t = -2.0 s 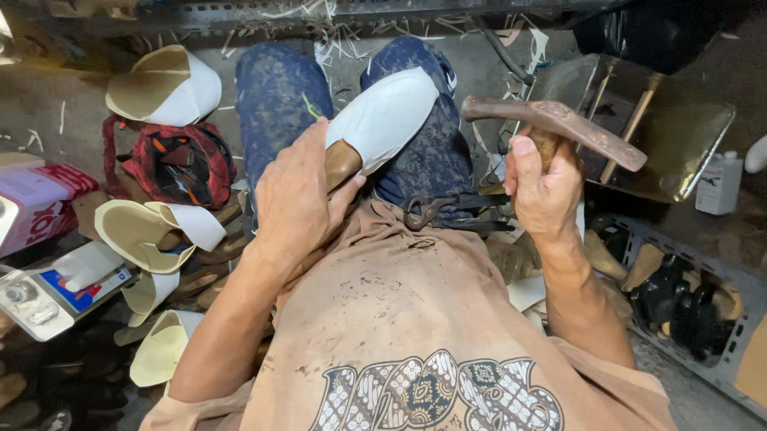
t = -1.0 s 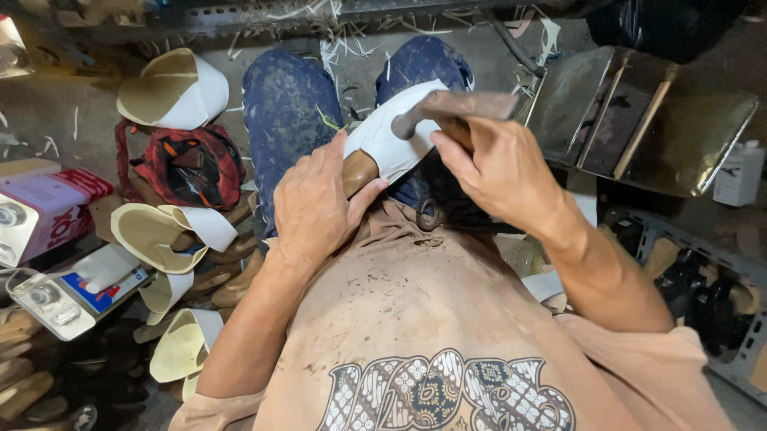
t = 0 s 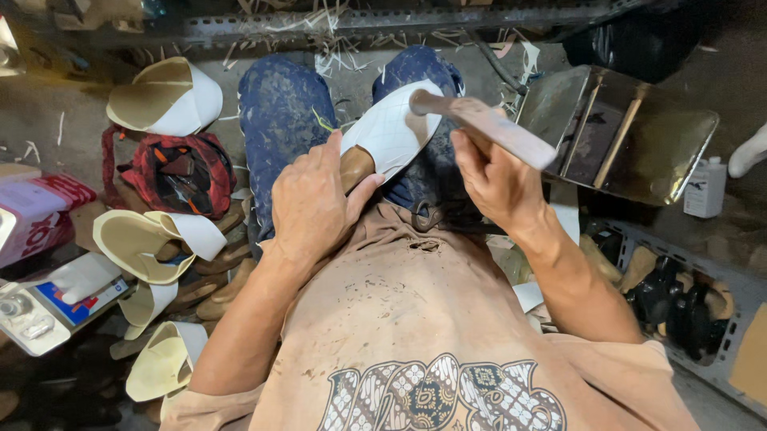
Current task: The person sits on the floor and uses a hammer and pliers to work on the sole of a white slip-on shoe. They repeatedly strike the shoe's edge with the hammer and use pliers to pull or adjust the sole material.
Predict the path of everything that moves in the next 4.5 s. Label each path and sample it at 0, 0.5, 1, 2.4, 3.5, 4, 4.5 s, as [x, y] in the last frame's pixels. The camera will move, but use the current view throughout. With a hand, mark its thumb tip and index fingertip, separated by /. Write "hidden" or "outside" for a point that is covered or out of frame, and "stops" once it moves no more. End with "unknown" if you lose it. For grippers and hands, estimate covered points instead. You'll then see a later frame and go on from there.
white slip-on shoe on a wooden last: [386, 134] [374, 144] [332, 149] [344, 154] [223, 107] [141, 170] [156, 183]
hammer with wooden handle: [482, 129] hidden hidden hidden outside stops
left hand: [379, 180]/[338, 135] [405, 249]/[400, 228] [301, 170]/[318, 132] [299, 129]/[362, 114] [130, 117]/[218, 37] [57, 202]/[122, 101] [69, 215]/[142, 112]

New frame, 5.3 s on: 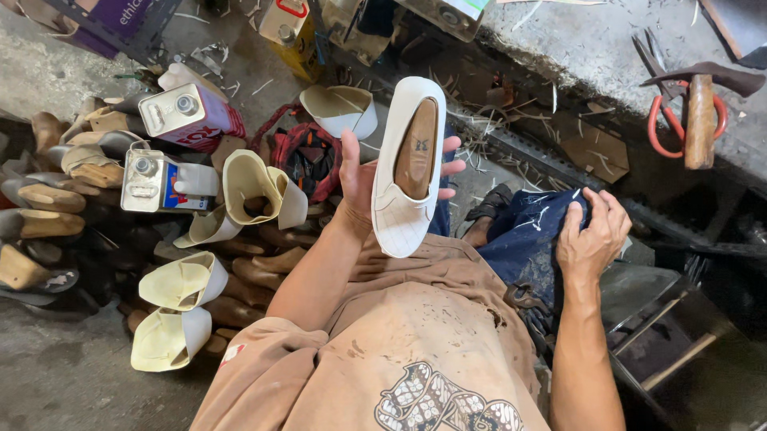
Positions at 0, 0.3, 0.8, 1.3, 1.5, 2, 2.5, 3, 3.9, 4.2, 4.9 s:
white slip-on shoe on a wooden last: [409, 165] [400, 139] [447, 169] [447, 173] [449, 174] [457, 184] [514, 189] [513, 200] [532, 213] [546, 222] [501, 190]
black-handled metal pliers: [529, 299] [529, 299] [529, 299] [529, 299] [529, 299] [529, 299] [507, 310] [524, 315] [547, 308] [566, 294] [604, 196]
left hand: [343, 134]/[437, 122] [350, 151]/[411, 110] [411, 166]/[467, 161] [413, 171]/[469, 168] [414, 174]/[471, 169] [420, 186]/[478, 180] [510, 216]/[501, 154] [525, 183]/[543, 149] [520, 234]/[550, 189] [528, 241]/[565, 200] [502, 181]/[521, 139]
right hand: [577, 204]/[585, 191] [579, 204]/[587, 191] [579, 200]/[588, 188] [577, 201]/[587, 189] [578, 201]/[588, 189] [580, 200]/[589, 189] [516, 325]/[525, 322] [520, 319]/[535, 319] [536, 325]/[533, 316] [566, 315]/[544, 296] [609, 210]/[599, 202]

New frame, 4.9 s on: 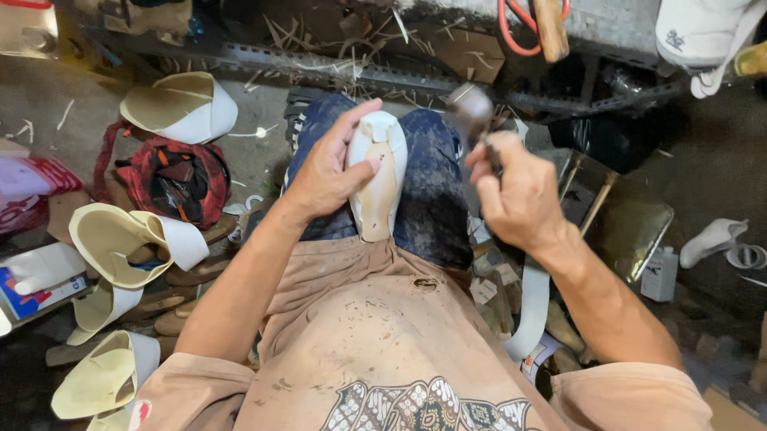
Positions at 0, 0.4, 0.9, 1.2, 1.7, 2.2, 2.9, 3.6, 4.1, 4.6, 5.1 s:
white slip-on shoe on a wooden last: [378, 175] [370, 163] [373, 161] [378, 165] [379, 165] [383, 169] [434, 170] [443, 169] [448, 199] [457, 214] [404, 156]
black-handled metal pliers: [482, 138] [485, 114] [464, 223] [461, 228] [459, 238] [481, 236] [482, 233] [485, 244] [483, 273] [498, 282] [450, 243]
left hand: [376, 159]/[377, 101] [378, 132]/[377, 104] [373, 114]/[371, 116] [351, 76]/[356, 84] [372, 114]/[375, 109] [387, 151]/[371, 115] [445, 182]/[435, 147] [451, 190]/[437, 124] [444, 225]/[452, 155] [433, 240]/[462, 174] [420, 188]/[401, 108]
right hand: [490, 158]/[478, 153] [489, 151]/[474, 130] [466, 236]/[461, 233] [460, 244]/[457, 241] [457, 252]/[453, 252] [472, 253]/[485, 216] [476, 244]/[465, 229] [479, 254]/[464, 244] [488, 301]/[462, 283] [501, 311]/[488, 316] [449, 268]/[433, 264]

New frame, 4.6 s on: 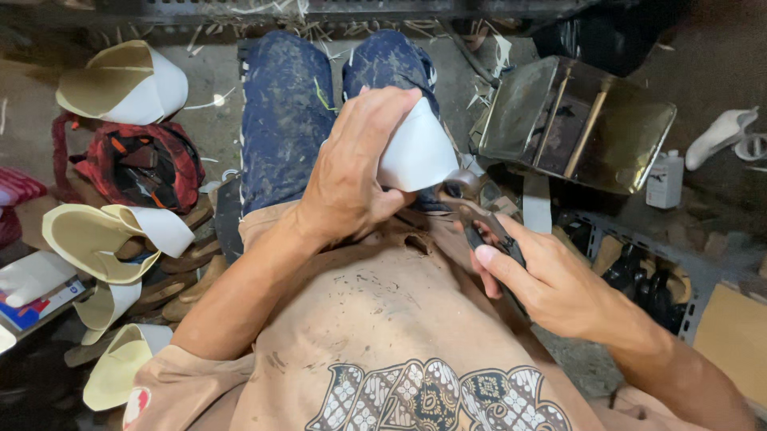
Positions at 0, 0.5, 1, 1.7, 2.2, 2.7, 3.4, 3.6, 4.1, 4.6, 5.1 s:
white slip-on shoe on a wooden last: [416, 150] [334, 87] [324, 156] [378, 125] [341, 122] [330, 106] [242, 113] [230, 119] [208, 121] [265, 135] [321, 172]
black-handled metal pliers: [475, 219] [416, 184] [534, 173] [499, 160] [450, 157] [427, 161] [365, 185] [323, 196] [388, 141] [341, 224] [422, 257]
left hand: [398, 184]/[411, 99] [367, 126]/[316, 24] [322, 234]/[248, 161] [370, 113]/[366, 22] [330, 52]/[326, 59] [290, 19]/[294, 12] [276, 125]/[223, 44] [264, 131]/[203, 51] [239, 137]/[170, 70] [292, 167]/[259, 106] [327, 199]/[335, 162]
right hand: [481, 249]/[470, 257] [418, 213]/[404, 211] [547, 183]/[495, 164] [522, 160]/[466, 162] [455, 168]/[444, 156] [426, 183]/[427, 167] [381, 219]/[353, 182] [350, 236]/[300, 204] [398, 193]/[356, 159] [371, 268]/[317, 228] [435, 292]/[415, 325]

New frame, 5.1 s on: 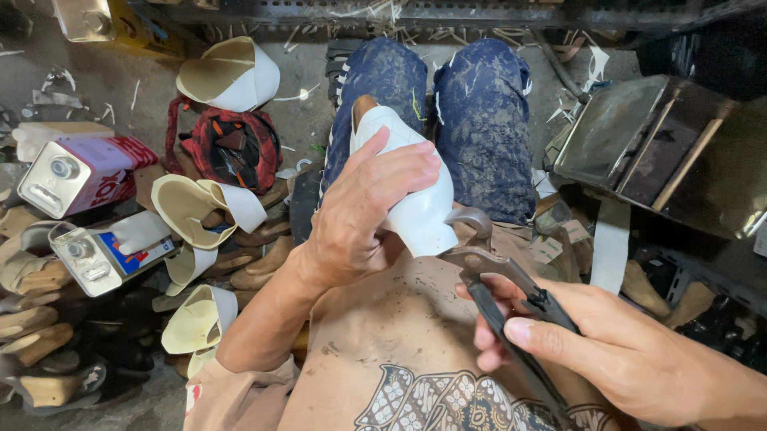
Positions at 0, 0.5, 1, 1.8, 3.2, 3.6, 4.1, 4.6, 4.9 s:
white slip-on shoe on a wooden last: [410, 186] [379, 151] [422, 187] [371, 132] [329, 158] [336, 159] [340, 150] [352, 166] [382, 196]
black-handled metal pliers: [497, 283] [453, 219] [502, 281] [441, 205] [394, 215] [393, 186] [418, 176] [436, 208] [460, 234]
left hand: [412, 212]/[426, 179] [388, 184]/[382, 130] [420, 214]/[439, 173] [371, 170]/[366, 101] [291, 178]/[307, 119] [307, 187]/[325, 127] [318, 169]/[340, 115] [347, 204]/[359, 144] [392, 236]/[398, 176]
right hand: [508, 321]/[480, 348] [452, 254]/[443, 229] [510, 315]/[470, 308] [428, 240]/[423, 220] [402, 250]/[382, 218] [420, 212]/[384, 198] [448, 198]/[435, 171] [468, 221]/[456, 209] [499, 252]/[493, 248]

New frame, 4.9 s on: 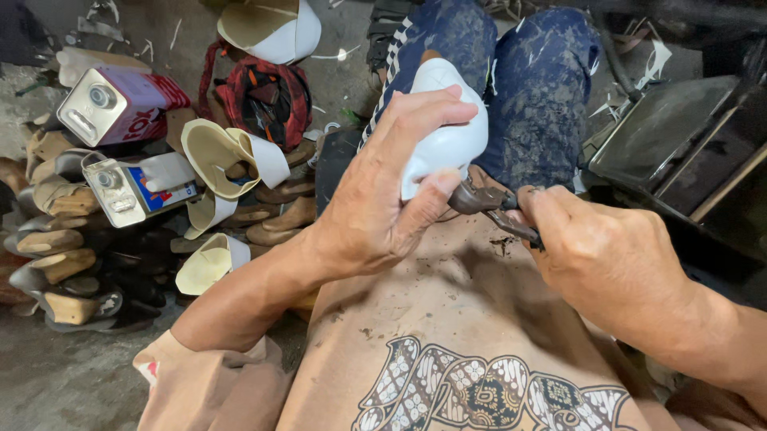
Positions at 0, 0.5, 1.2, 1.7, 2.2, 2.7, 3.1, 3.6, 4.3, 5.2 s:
white slip-on shoe on a wooden last: [443, 129] [413, 89] [426, 126] [406, 94] [427, 109] [431, 131] [465, 85] [468, 83] [471, 82] [472, 98]
hammer with wooden handle: outside outside outside outside outside outside outside outside outside [544, 125]
black-handled metal pliers: [495, 206] [460, 141] [471, 198] [421, 194] [427, 189] [427, 196] [530, 232] stops
left hand: [448, 174]/[464, 111] [394, 102]/[412, 48] [424, 167]/[434, 110] [379, 95]/[378, 39] [401, 142]/[403, 80] [428, 164]/[430, 115] [449, 59]/outside [463, 58]/[450, 13] [461, 63]/[450, 15] [465, 88]/[444, 37]
right hand: [541, 223]/[537, 217] [479, 170]/[467, 140] [490, 222]/[494, 211] [445, 227]/[437, 211] [457, 221]/[455, 195] [438, 209]/[413, 183] [693, 17]/outside unknown

